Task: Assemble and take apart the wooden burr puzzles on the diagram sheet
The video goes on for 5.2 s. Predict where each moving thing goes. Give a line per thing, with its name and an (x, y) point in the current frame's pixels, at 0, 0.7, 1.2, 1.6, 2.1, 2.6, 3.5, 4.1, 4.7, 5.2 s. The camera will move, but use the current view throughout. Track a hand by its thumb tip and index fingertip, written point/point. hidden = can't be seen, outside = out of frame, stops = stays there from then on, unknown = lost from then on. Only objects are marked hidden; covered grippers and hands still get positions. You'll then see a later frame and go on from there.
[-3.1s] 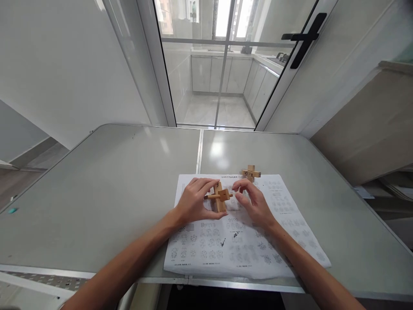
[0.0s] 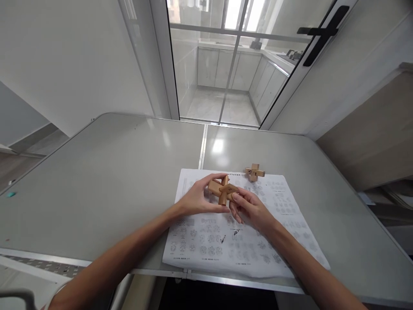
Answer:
flat wooden piece with central cutout: (228, 189) (230, 193) (227, 192) (227, 191) (227, 192) (227, 190) (221, 181) (229, 186) (221, 186) (222, 192)
left hand: (229, 212)/(230, 176) (229, 219)/(230, 179) (230, 218)/(229, 181) (228, 214)/(228, 181) (227, 214)/(229, 181) (227, 209)/(228, 184) (228, 201)/(229, 181) (228, 199)/(230, 180) (223, 203)/(224, 175) (225, 212)/(227, 176)
right hand: (233, 194)/(233, 203) (234, 191)/(229, 196) (234, 190)/(233, 196) (234, 189)/(235, 195) (235, 189)/(237, 196) (232, 187)/(234, 194) (237, 191)/(236, 186) (231, 197)/(239, 208) (233, 193)/(230, 197) (232, 195)/(228, 196)

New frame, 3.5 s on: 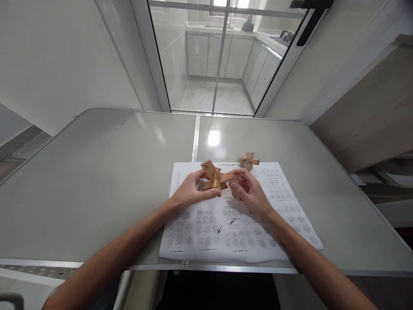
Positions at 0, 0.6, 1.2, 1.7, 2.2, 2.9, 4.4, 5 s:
flat wooden piece with side notch: (216, 183) (218, 184) (213, 181) (216, 186) (215, 185) (214, 185) (212, 180) (209, 177)
flat wooden piece with central cutout: (213, 173) (222, 178) (213, 178) (215, 184) (214, 184) (214, 186) (218, 189) (218, 189)
left hand: (221, 193)/(222, 173) (220, 191)/(222, 171) (216, 195)/(217, 167) (218, 204)/(220, 167) (217, 203)/(219, 169) (214, 202)/(219, 171) (216, 199)/(216, 166) (214, 201)/(218, 171)
right hand: (230, 183)/(229, 177) (224, 189)/(233, 199) (226, 185)/(224, 189) (225, 187)/(222, 188) (226, 187)/(224, 189) (225, 191)/(222, 192) (227, 186)/(220, 185) (227, 186)/(222, 189)

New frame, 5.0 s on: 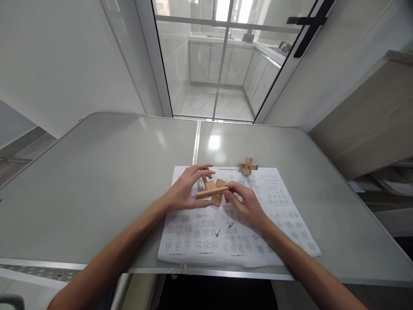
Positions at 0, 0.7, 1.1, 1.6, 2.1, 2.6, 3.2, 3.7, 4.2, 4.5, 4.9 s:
flat wooden piece with closed slot: (212, 191) (224, 201) (230, 195) (228, 196) (209, 195) (201, 182) (192, 170) stops
flat wooden piece with side notch: (208, 181) (207, 176) (206, 186) (206, 189) (191, 182) (174, 175) (177, 178) stops
flat wooden piece with central cutout: (218, 193) (218, 193) (218, 193) (218, 193) (205, 196) (181, 171) (185, 173) stops
left hand: (214, 204)/(218, 175) (200, 175)/(205, 173) (207, 188)/(210, 176) (210, 186)/(211, 180) (218, 203)/(220, 186) (210, 184)/(210, 175) (217, 197)/(215, 202) stops
right hand: (226, 190)/(221, 192) (235, 190)/(229, 196) (237, 179)/(235, 187) (233, 180)/(232, 184) (226, 191)/(221, 189) (226, 191)/(221, 193) (225, 190)/(220, 192) (226, 190)/(221, 192) (226, 187)/(221, 185) (235, 177)/(241, 159) (236, 175)/(242, 159)

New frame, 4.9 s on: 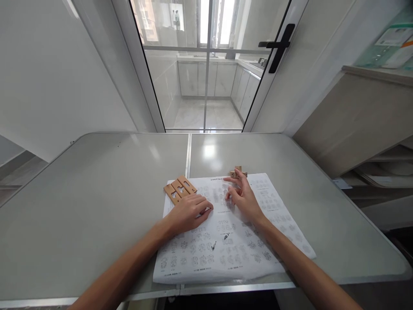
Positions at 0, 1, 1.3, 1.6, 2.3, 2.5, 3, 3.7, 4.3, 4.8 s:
pale notched wooden block: (238, 173) (219, 188) (215, 198) (211, 206) (209, 204) (209, 205) (206, 203) (209, 204) (210, 205) (215, 206)
pale notched wooden block: (238, 173) (219, 188) (215, 198) (210, 206) (207, 204) (207, 205) (206, 203) (207, 204) stops
pale notched wooden block: (238, 173) (219, 188) (215, 198) (210, 206) (209, 204) (208, 205) (206, 203) (208, 204) (207, 202) (210, 205)
left hand: (210, 209)/(211, 213) (210, 206)/(209, 204) (212, 210)/(206, 189) (215, 224)/(212, 196) (213, 214)/(209, 195) (213, 216)/(206, 197) (212, 215)/(203, 198) (215, 221)/(210, 193) (214, 216)/(215, 194) (212, 208)/(219, 198)
right hand: (229, 186)/(234, 169) (230, 197)/(225, 192) (229, 206)/(225, 202) (223, 206)/(220, 206) (215, 201)/(215, 205) (215, 202)/(213, 205) (213, 207)/(213, 205) (216, 209)/(213, 207) (214, 210)/(213, 203) (211, 218)/(210, 209)

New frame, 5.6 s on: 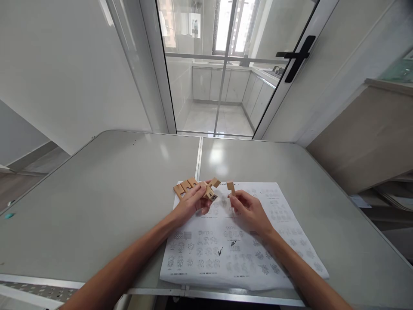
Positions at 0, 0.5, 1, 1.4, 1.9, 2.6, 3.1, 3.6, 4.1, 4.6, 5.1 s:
flat wooden piece with central cutout: (187, 187) (187, 187) (187, 187) (187, 187) (187, 187) (187, 187) (187, 187) (187, 187) (187, 187) (187, 187) (195, 194)
pale notched wooden block: (231, 189) (219, 205) (216, 203) (213, 201) (208, 199) hidden hidden (212, 205) stops
pale notched wooden block: (210, 193) (216, 193) (220, 198) (220, 200) (222, 198) (224, 199) (222, 201) (222, 200) (222, 200) (223, 202) (219, 198)
pale notched wooden block: (212, 185) (219, 187) (222, 192) (223, 195) (222, 194) (219, 189) (223, 192) stops
left hand: (208, 186)/(215, 182) (215, 194)/(218, 182) (217, 198)/(219, 183) (218, 202)/(220, 183) (219, 201)/(218, 184) (216, 198)/(217, 186) (212, 199)/(216, 194) (220, 209)/(216, 207) (222, 215)/(219, 213) (215, 204)/(215, 196) (205, 192)/(205, 188)
right hand: (230, 198)/(229, 203) (225, 202)/(225, 199) (225, 205)/(225, 208) (225, 207)/(226, 210) (228, 206)/(229, 207) (230, 199)/(232, 202) (231, 198)/(230, 198) (231, 198)/(231, 198) (231, 198)/(230, 197) (224, 208)/(222, 194) (219, 216)/(214, 202)

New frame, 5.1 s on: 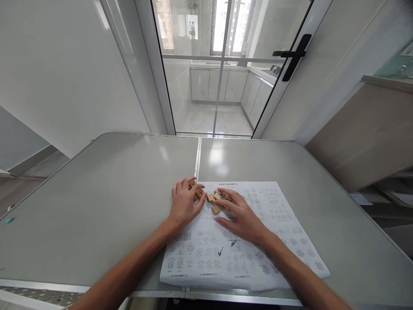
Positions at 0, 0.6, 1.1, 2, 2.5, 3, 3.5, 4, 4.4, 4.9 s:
flat wooden piece with closed slot: (197, 189) (198, 191) (203, 198) (206, 201) (204, 202) (201, 200) hidden hidden hidden hidden
flat wooden piece with central cutout: (194, 195) (195, 198) (199, 202) hidden hidden hidden hidden hidden hidden hidden
pale notched wooden block: (214, 204) (214, 205) (214, 205) (213, 198) (212, 198) (206, 197) (204, 198) (204, 198) (204, 199) (203, 196)
pale notched wooden block: (219, 199) (221, 203) (222, 205) (219, 201) (217, 198) (211, 196) (210, 195) (210, 196) (209, 196) (207, 193)
pale notched wooden block: (223, 195) (221, 193) (222, 195) (220, 192) (223, 196) (214, 191) (213, 191) (211, 190) stops
left hand: (204, 193)/(204, 189) (204, 196)/(202, 184) (208, 204)/(208, 186) (215, 209)/(212, 188) (214, 212)/(212, 188) (215, 206)/(210, 186) (213, 203)/(210, 186) (213, 202)/(211, 186) (213, 201)/(212, 187) (210, 197)/(208, 185)
right hand: (219, 217)/(213, 203) (220, 214)/(214, 196) (220, 214)/(213, 198) (222, 209)/(218, 196) (223, 206)/(220, 199) (224, 213)/(214, 197) (223, 220)/(212, 198) stops

